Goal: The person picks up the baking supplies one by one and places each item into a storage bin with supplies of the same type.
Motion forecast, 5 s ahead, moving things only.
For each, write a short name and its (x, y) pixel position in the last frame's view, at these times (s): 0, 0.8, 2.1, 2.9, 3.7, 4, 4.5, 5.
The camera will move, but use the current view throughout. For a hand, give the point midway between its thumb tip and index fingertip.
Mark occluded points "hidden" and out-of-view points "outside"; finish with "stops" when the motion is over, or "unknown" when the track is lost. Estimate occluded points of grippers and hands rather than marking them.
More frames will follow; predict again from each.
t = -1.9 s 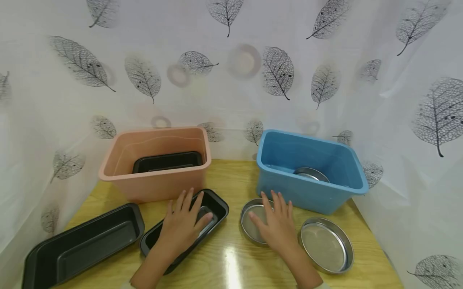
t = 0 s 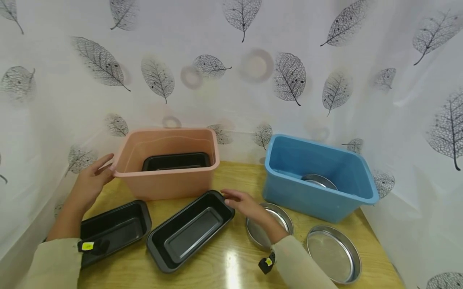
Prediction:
black rectangular loaf pan: (191, 230) (191, 231) (192, 230) (201, 227) (197, 220) (189, 216) (180, 184) (173, 158)
right hand: (222, 196) (217, 199) (218, 198) (229, 196) (231, 188) (227, 182) (221, 161) (214, 142)

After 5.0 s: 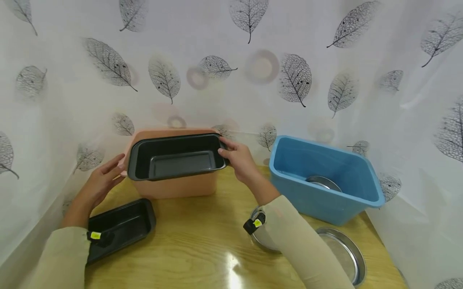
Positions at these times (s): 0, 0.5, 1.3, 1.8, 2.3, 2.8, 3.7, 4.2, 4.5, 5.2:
black rectangular loaf pan: (179, 157) (174, 147) (175, 153) (176, 155) (176, 157) (177, 163) stops
right hand: (219, 142) (209, 133) (199, 136) (195, 140) (193, 141) (193, 140) (180, 166) (166, 200) (157, 210) (145, 214)

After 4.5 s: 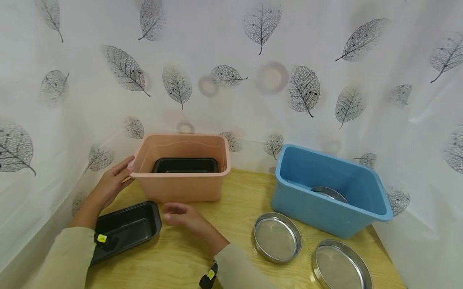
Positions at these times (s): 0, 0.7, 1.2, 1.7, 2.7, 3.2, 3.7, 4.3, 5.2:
black rectangular loaf pan: (112, 234) (112, 234) (113, 232) (115, 229) (120, 232) (128, 237) (137, 236) (155, 229) (176, 215)
right hand: (164, 212) (152, 215) (151, 213) (158, 204) (160, 211) (164, 213) (176, 211) (194, 207) (217, 199)

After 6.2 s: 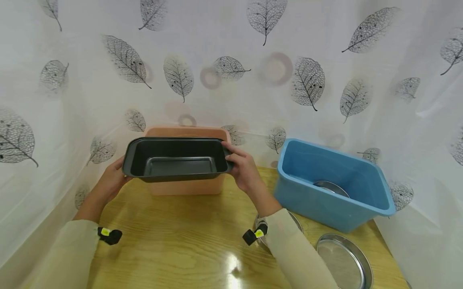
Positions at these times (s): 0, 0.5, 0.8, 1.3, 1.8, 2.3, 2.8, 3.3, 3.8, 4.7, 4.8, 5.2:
black rectangular loaf pan: (179, 160) (186, 147) (186, 145) (186, 148) (188, 151) (189, 152) (189, 153) (189, 156) (187, 160) stops
right hand: (224, 149) (224, 137) (222, 135) (215, 134) (209, 134) (207, 136) (206, 137) (209, 140) (208, 137) (231, 145) (238, 147) (271, 157)

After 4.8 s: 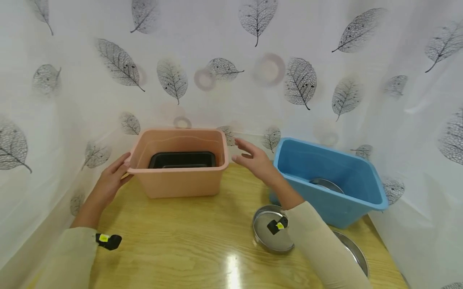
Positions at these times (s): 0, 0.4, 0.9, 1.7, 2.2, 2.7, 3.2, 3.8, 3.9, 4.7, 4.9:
left hand: (128, 157) (127, 157) (126, 147) (215, 168) (242, 195) (253, 206) (259, 212) (264, 218) (264, 219) (254, 211) (253, 212)
right hand: (233, 147) (266, 157) (315, 164) (374, 180) (382, 187) (381, 192) stops

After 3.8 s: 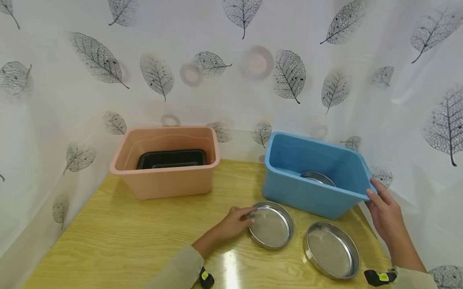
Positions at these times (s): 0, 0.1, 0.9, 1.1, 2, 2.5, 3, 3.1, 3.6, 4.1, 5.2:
round steel cake pan: (271, 225) (272, 226) (263, 223) (262, 224) (264, 226) (269, 218) (277, 197) (278, 193) (286, 175) (297, 165) (315, 161)
left hand: (256, 214) (257, 215) (246, 208) (246, 209) (245, 209) (249, 202) (253, 182) (254, 178) (263, 160) (274, 149) (298, 144)

